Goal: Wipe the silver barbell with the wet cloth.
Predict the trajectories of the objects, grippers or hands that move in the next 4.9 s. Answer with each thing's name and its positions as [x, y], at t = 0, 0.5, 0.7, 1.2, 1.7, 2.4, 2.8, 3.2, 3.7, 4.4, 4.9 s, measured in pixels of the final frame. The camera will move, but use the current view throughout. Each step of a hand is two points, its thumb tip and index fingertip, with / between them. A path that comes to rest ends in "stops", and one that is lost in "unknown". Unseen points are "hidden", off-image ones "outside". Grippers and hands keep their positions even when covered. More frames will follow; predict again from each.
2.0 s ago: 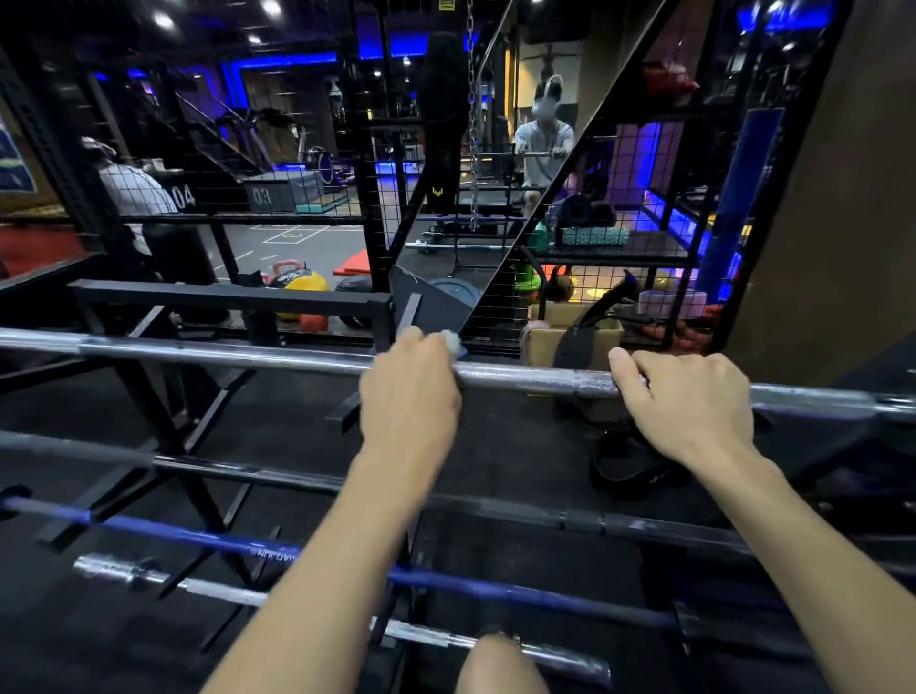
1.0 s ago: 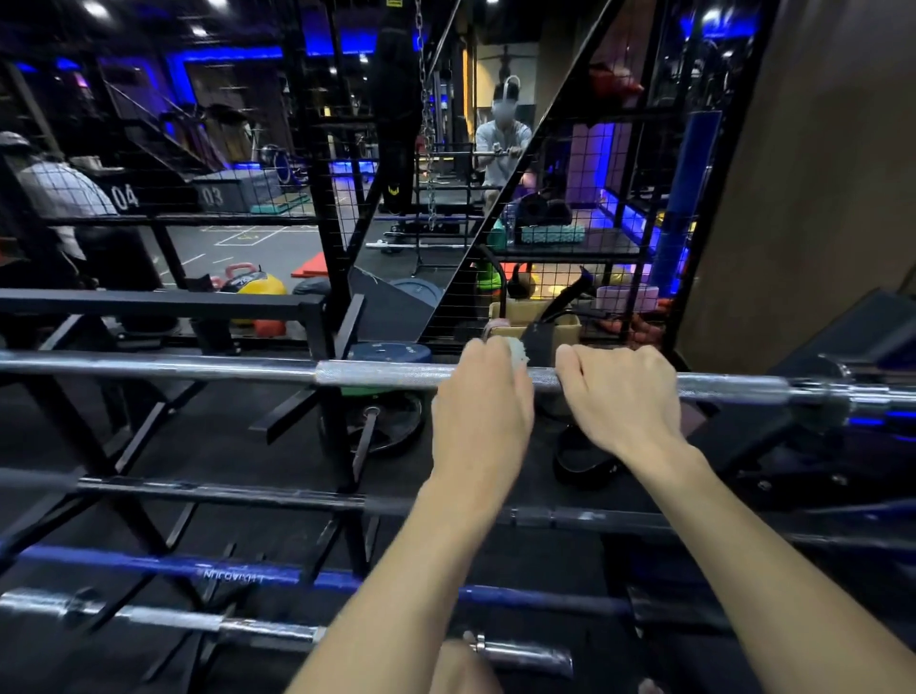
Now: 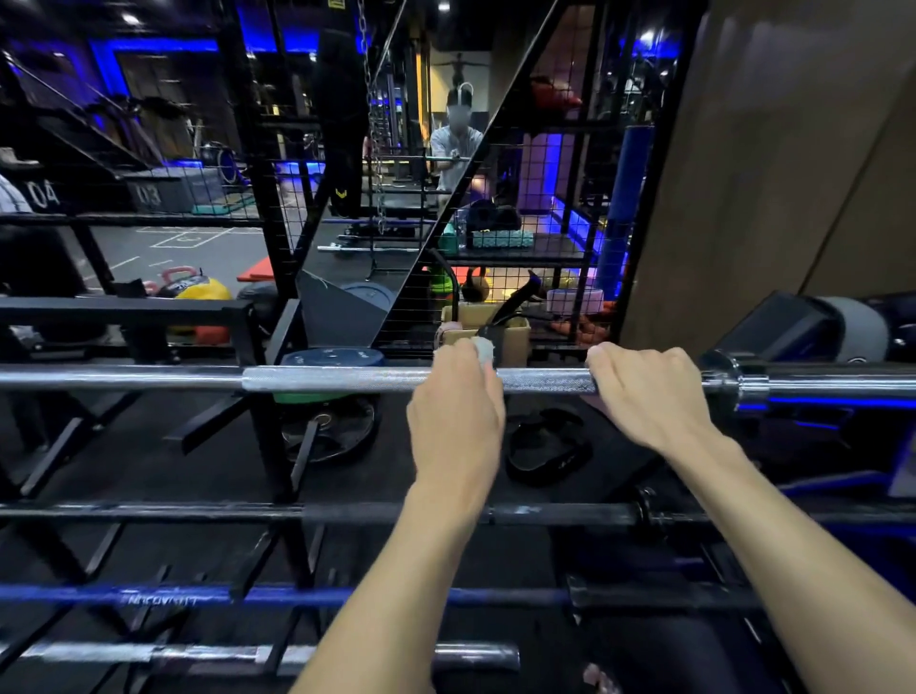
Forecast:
small light blue-green cloth: [482, 351] [507, 362] [574, 371] [504, 356] [581, 364] [680, 360] [549, 355] [625, 448] outside outside outside
left hand: [478, 355]/[469, 371] [517, 387]/[504, 392] [559, 394]/[550, 393] [489, 373]/[485, 380] [564, 369]/[553, 373] [672, 371]/[669, 382] [542, 359]/[534, 364] [622, 447]/[619, 438] outside outside outside
right hand: [600, 376]/[612, 379] [605, 355]/[605, 381] [610, 353]/[606, 379] [619, 355]/[617, 384] [679, 315]/[627, 301] [684, 392]/[676, 318] [673, 393]/[667, 311] [707, 425]/[692, 359] outside/[640, 686] outside outside

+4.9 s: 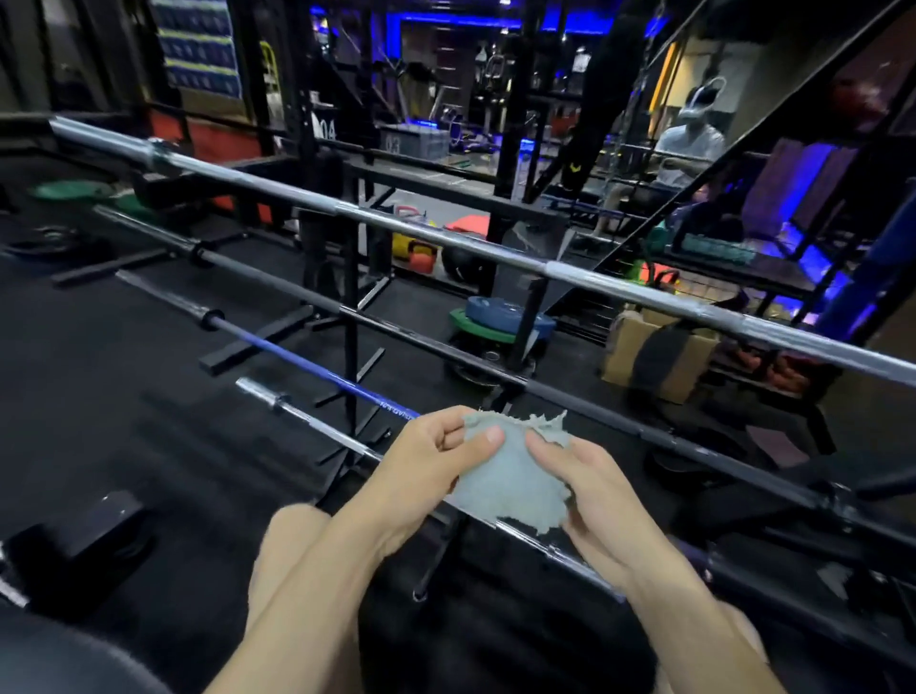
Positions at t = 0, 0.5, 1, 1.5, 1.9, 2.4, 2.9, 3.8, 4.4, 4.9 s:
small light blue-green cloth: [511, 472] [443, 331] [384, 336] [409, 295] [467, 246] [463, 274] [559, 195] [487, 238] [445, 225] [408, 214]
left hand: [500, 431]/[510, 434] [454, 312]/[457, 318] [404, 312]/[406, 313] [413, 268]/[424, 263] [431, 243]/[437, 239] [355, 250]/[358, 241] [374, 224]/[382, 217] [369, 212]/[380, 203] [363, 205]/[373, 193] [342, 206]/[349, 189]
right hand: [529, 435]/[497, 430] [452, 311]/[447, 318] [385, 323]/[394, 322] [416, 282]/[416, 278] [474, 236]/[478, 238] [471, 274]/[462, 281] [558, 210]/[557, 219] [464, 254]/[491, 233] [450, 227]/[455, 224] [412, 213]/[419, 219]

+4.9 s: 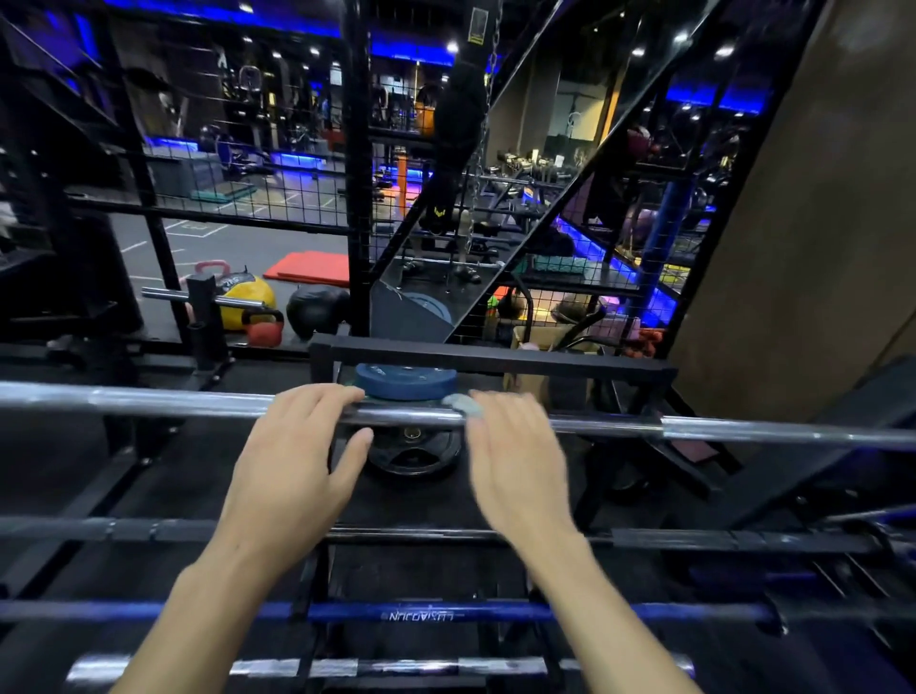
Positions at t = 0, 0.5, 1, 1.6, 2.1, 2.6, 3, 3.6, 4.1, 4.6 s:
small light blue-green cloth: [462, 406] [377, 407] [352, 410] [374, 414] [390, 418] [480, 415] [503, 417] [487, 414] [592, 420] [464, 410]
left hand: [365, 434]/[360, 397] [306, 435]/[312, 381] [301, 444]/[288, 362] [301, 444]/[295, 363] [302, 446]/[312, 368] [305, 448]/[316, 371] [306, 449]/[323, 377] stops
right hand: [486, 412]/[470, 404] [401, 432]/[394, 394] [370, 448]/[365, 396] [388, 471]/[377, 414] [404, 474]/[394, 417] [482, 452]/[486, 403] [513, 407]/[515, 386] [483, 395]/[482, 411] [612, 434]/[594, 395] [493, 430]/[476, 394]

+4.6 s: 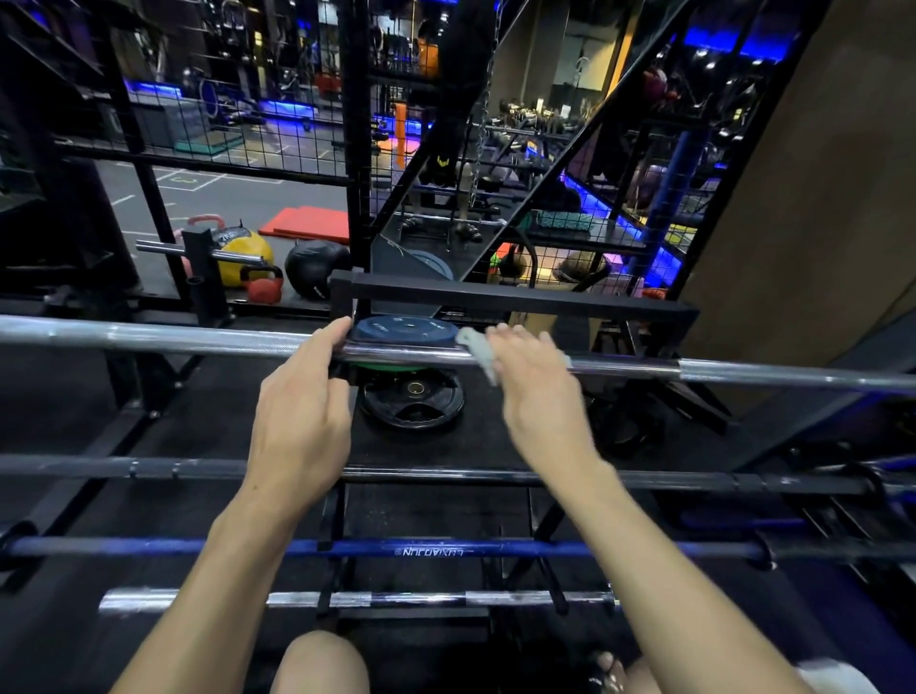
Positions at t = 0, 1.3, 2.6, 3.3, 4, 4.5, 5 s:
small light blue-green cloth: [481, 352] [543, 360] [458, 355] [407, 355] [594, 358] [531, 356] [374, 357]
left hand: [326, 384]/[343, 316] [328, 381]/[344, 315] [318, 374]/[296, 292] [327, 377]/[307, 300] [324, 376]/[316, 302] [323, 376]/[320, 307] [305, 428]/[310, 385]
right hand: [510, 371]/[493, 336] [543, 383]/[556, 352] [468, 359]/[470, 342] [393, 367]/[408, 336] [583, 384]/[628, 350] [517, 379]/[562, 340] [391, 392]/[387, 336]

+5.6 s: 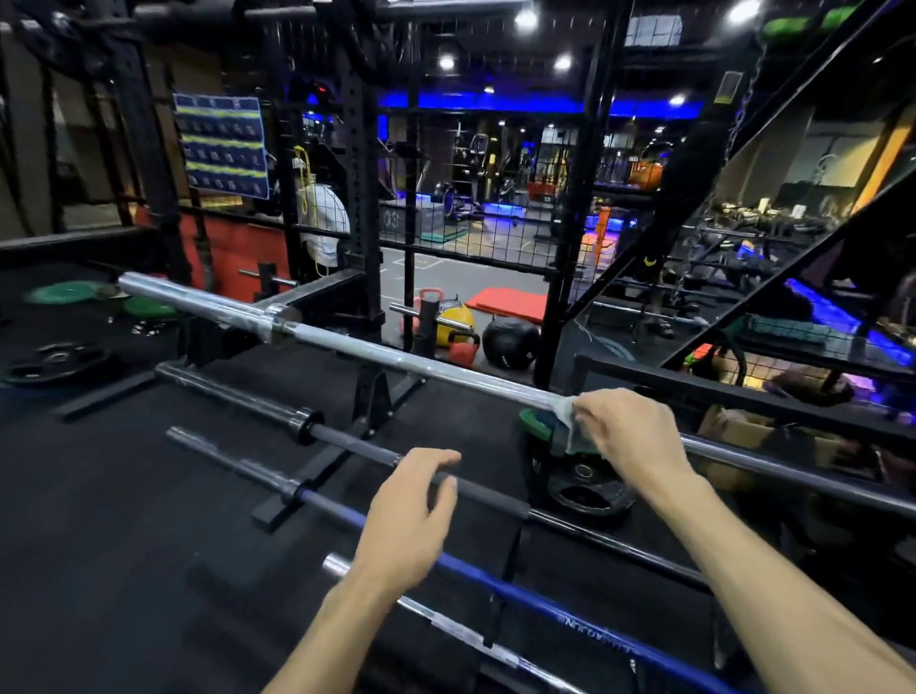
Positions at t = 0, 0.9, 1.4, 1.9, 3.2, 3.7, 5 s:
small light blue-green cloth: [572, 424] [535, 385] [434, 439] [463, 462] [416, 359] [419, 347] [422, 338]
left hand: [451, 477]/[463, 454] [442, 412]/[453, 405] [342, 445]/[359, 439] [377, 464]/[388, 462] [402, 383]/[418, 370] stops
right hand: [587, 419]/[583, 424] [536, 362]/[530, 350] [428, 396]/[452, 409] [452, 415]/[483, 440] [412, 344]/[426, 365] [401, 343]/[429, 354] [409, 333]/[423, 356]

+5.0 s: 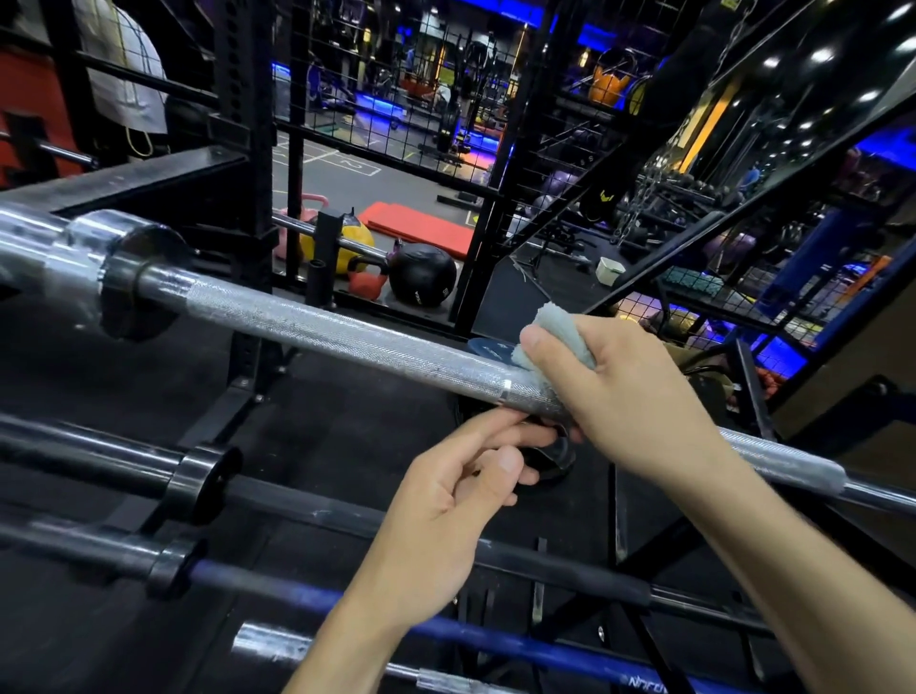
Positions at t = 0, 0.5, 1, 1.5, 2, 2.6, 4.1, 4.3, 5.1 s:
small light blue-green cloth: [560, 339] [674, 396] [570, 365] [547, 353] [628, 373] [610, 366] hidden hidden hidden
left hand: [519, 446]/[534, 410] [510, 452]/[544, 419] [508, 458]/[511, 403] [525, 458]/[529, 400] [524, 455]/[523, 402] [536, 462]/[532, 410] unknown
right hand: [533, 329]/[550, 377] [633, 363]/[663, 385] [558, 382]/[576, 380] [530, 382]/[541, 368] [619, 392]/[621, 387] [599, 400]/[622, 385] unknown

